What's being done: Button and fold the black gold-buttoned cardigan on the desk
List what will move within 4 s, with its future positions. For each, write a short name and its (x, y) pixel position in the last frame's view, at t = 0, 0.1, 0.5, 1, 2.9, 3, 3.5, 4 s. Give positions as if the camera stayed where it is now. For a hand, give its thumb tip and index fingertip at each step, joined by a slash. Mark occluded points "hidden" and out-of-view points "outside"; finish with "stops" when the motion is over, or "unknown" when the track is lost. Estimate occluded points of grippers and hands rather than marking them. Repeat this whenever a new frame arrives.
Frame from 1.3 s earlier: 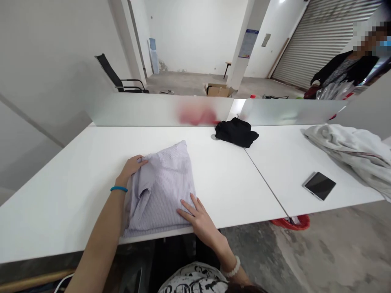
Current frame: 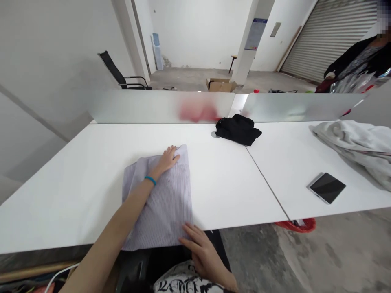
folded lilac striped garment: (159, 200) (158, 202) (155, 205) (151, 230) outside outside hidden hidden
left hand: (177, 155)/(175, 147) (173, 157)/(170, 148) (148, 170)/(142, 163) (143, 190)/(146, 179) (119, 167)/(121, 170) (152, 160)/(154, 164) (186, 161)/(186, 164) (185, 161)/(187, 164)
right hand: (194, 246)/(180, 238) (202, 244)/(189, 235) (192, 229)/(194, 210) (188, 221)/(189, 203) (141, 186)/(130, 185) (172, 170)/(164, 167) (238, 147)/(239, 140) (243, 144)/(243, 140)

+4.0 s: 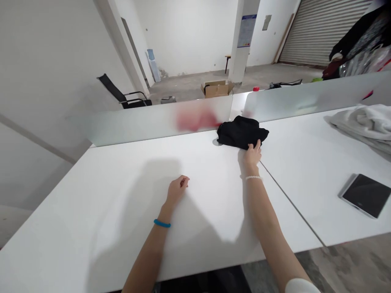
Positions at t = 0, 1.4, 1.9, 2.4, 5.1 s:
black gold-buttoned cardigan: (242, 133) (191, 193) (191, 189) (194, 210) (181, 222)
left hand: (187, 180)/(190, 182) (167, 174)/(180, 173) (164, 181)/(164, 170) (157, 180)/(157, 171) unknown
right hand: (251, 150)/(249, 145) (182, 164)/(181, 157) (210, 154)/(206, 147) (219, 169)/(217, 158) (225, 186)/(219, 184)

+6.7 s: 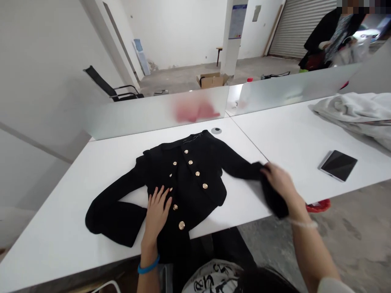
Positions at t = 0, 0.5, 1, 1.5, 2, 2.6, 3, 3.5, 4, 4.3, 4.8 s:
black gold-buttoned cardigan: (182, 182) (183, 182) (188, 183) (189, 183) (189, 182) (192, 185) (193, 186) (194, 191) (193, 193) (193, 192) (196, 188)
left hand: (169, 198)/(169, 188) (170, 197)/(169, 188) (170, 197)/(169, 188) (170, 197)/(169, 188) (170, 197)/(170, 188) (171, 198)/(172, 189) (168, 199)/(168, 191) (153, 230)/(151, 225) (148, 232)/(142, 226) (147, 233)/(145, 229) (168, 252)/(172, 238)
right hand: (263, 168)/(262, 169) (219, 203)/(216, 180) (252, 197)/(249, 193) (258, 206)/(250, 185) (257, 195)/(251, 184) (280, 212)/(274, 203) (239, 182)/(230, 181) (177, 165)/(180, 162) (177, 168)/(178, 164) (177, 155)/(179, 156) (182, 154)/(184, 153)

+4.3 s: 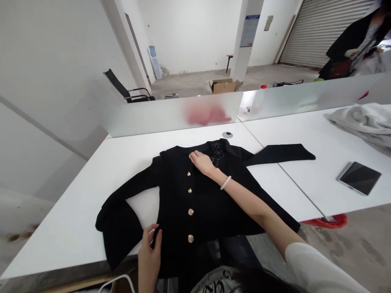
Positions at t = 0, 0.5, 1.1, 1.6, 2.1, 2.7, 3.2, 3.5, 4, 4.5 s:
black gold-buttoned cardigan: (204, 194) (207, 190) (208, 190) (206, 186) (204, 179) (208, 184) stops
left hand: (162, 228)/(158, 225) (180, 250)/(185, 237) (204, 245)/(205, 248) (206, 239)/(203, 233) (200, 219)/(199, 200) (238, 207)/(229, 211) (229, 218)/(229, 203) (248, 212)/(236, 216) (249, 208)/(243, 214) (256, 212)/(242, 215)
right hand: (191, 156)/(192, 156) (194, 154)/(196, 154) (194, 152)/(192, 150) (179, 159)/(178, 151) (189, 146)/(185, 145) (210, 153)/(211, 152) (215, 150)/(213, 155) (214, 153)/(215, 155) (212, 147)/(211, 149) (206, 149)/(210, 153)

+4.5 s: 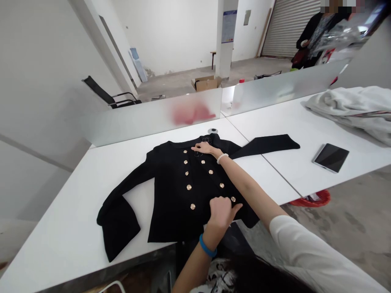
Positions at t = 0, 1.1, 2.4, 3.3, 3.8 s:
left hand: (240, 204)/(228, 209) (222, 215)/(219, 213) (213, 216)/(215, 221) (150, 215)/(145, 208) (164, 232)/(157, 219)
right hand: (192, 149)/(196, 152) (192, 147)/(195, 149) (195, 141)/(196, 145) (196, 142)/(196, 145) (179, 152)/(179, 152)

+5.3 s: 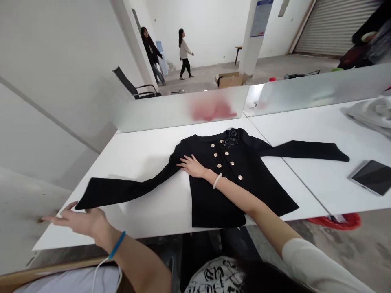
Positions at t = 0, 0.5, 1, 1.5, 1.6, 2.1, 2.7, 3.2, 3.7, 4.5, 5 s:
black gold-buttoned cardigan: (224, 173) (224, 173) (223, 173) (223, 172) (224, 172) (227, 174) (211, 176) (208, 177) (206, 177) (207, 171) (199, 173)
left hand: (90, 208)/(75, 201) (167, 179)/(167, 170) (125, 179)/(132, 177) (127, 215)/(127, 213) (116, 206)/(117, 206) (131, 188)/(128, 185) (132, 191)/(126, 189) (167, 180)/(165, 176) (215, 146)/(208, 143) (211, 141)/(207, 139) (200, 144)/(196, 142)
right hand: (181, 169)/(177, 165) (181, 171)/(176, 167) (180, 172)/(175, 168) (181, 171)/(177, 166) (181, 171)/(176, 166) (184, 154)/(183, 146) (172, 152)/(175, 146) (285, 148)/(277, 143) (318, 163)/(308, 160) (319, 172)/(309, 169) (308, 161)/(304, 156)

